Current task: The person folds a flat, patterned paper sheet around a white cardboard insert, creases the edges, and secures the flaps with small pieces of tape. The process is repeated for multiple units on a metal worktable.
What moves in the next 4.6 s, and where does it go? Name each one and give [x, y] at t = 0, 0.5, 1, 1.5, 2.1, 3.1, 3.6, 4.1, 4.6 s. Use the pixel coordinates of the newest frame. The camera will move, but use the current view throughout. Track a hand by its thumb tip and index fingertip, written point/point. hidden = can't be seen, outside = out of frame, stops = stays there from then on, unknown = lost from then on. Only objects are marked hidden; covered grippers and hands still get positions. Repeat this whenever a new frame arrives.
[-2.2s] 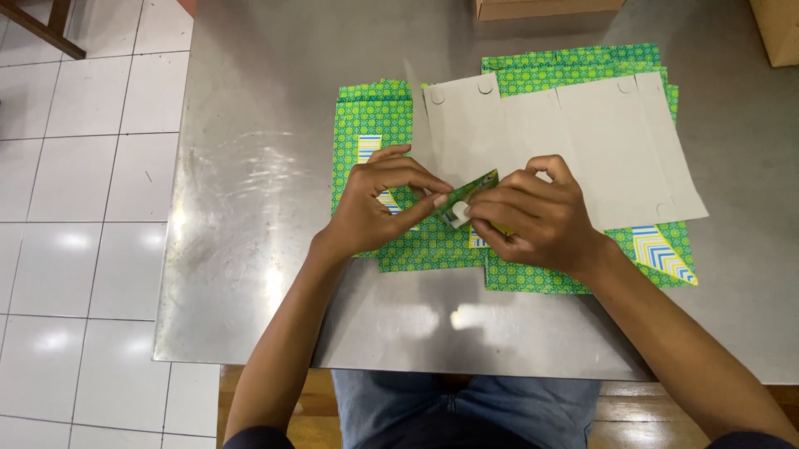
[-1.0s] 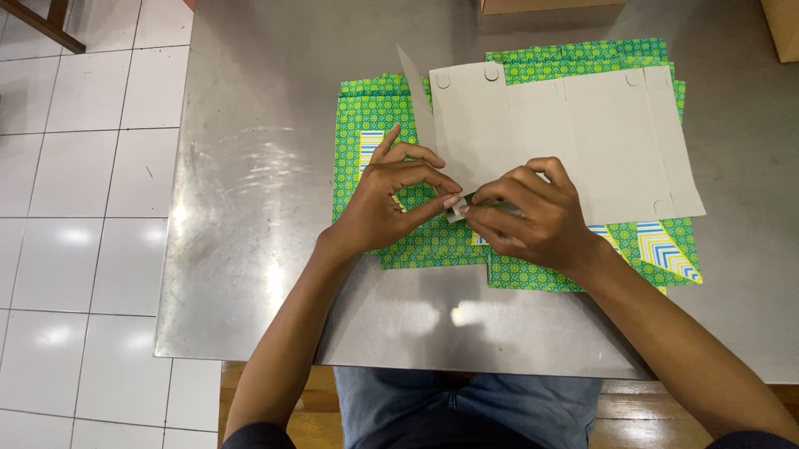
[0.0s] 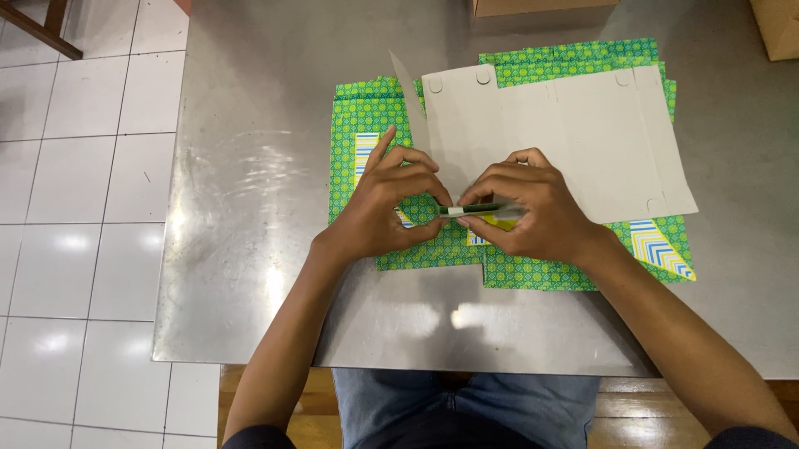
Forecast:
white and green cardboard box blank: [544, 143] [544, 144] [546, 146] [548, 148] [551, 149] [502, 127] [498, 122] [494, 131] [503, 135]
left hand: [447, 220]/[449, 207] [450, 217]/[451, 212] [454, 225]/[457, 222] [467, 235]/[471, 229] [460, 220]/[464, 219] [441, 178]/[441, 168] [454, 193]/[459, 190] [466, 201]/[468, 209] [476, 204]/[478, 216]
right hand: [461, 217]/[464, 205] [461, 216]/[464, 213] [477, 202]/[459, 202] [472, 225]/[463, 205] [474, 191]/[464, 205] [524, 218]/[497, 183] [512, 169]/[517, 152] [496, 192]/[483, 192] [507, 203]/[495, 194]

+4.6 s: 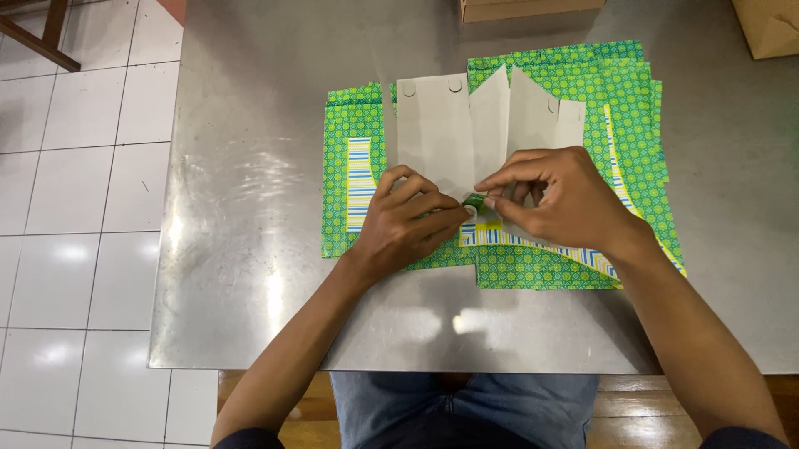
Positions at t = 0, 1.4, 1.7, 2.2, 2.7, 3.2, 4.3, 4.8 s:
white and green cardboard box blank: [489, 137] [484, 138] [489, 143] [483, 141] [483, 144] [479, 143] [477, 145] [472, 141]
right hand: [495, 204]/[483, 195] [489, 194]/[471, 177] [496, 207]/[480, 197] [491, 198]/[474, 196] [501, 205]/[509, 208] [484, 201]/[489, 204] [490, 204]/[492, 206] [487, 200]/[477, 196]

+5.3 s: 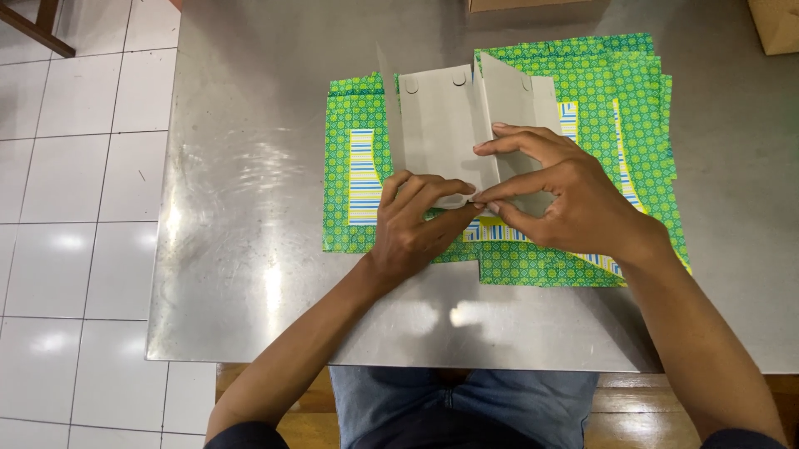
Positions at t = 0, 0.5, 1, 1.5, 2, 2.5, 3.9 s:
white and green cardboard box blank: [479, 135] [488, 150] [504, 156] [505, 159] [505, 165] [507, 168] [518, 207]
left hand: [479, 201]/[478, 207] [492, 224]/[489, 227] [492, 227]/[494, 233] [509, 251]/[500, 236] [495, 236]/[494, 242] [493, 233]/[491, 231] [427, 173]/[413, 178]
right hand: [491, 205]/[475, 202] [508, 206]/[497, 211] [505, 230]/[502, 227] [497, 220]/[502, 225] [492, 222]/[496, 229] [503, 203]/[503, 212] [501, 209]/[497, 207]

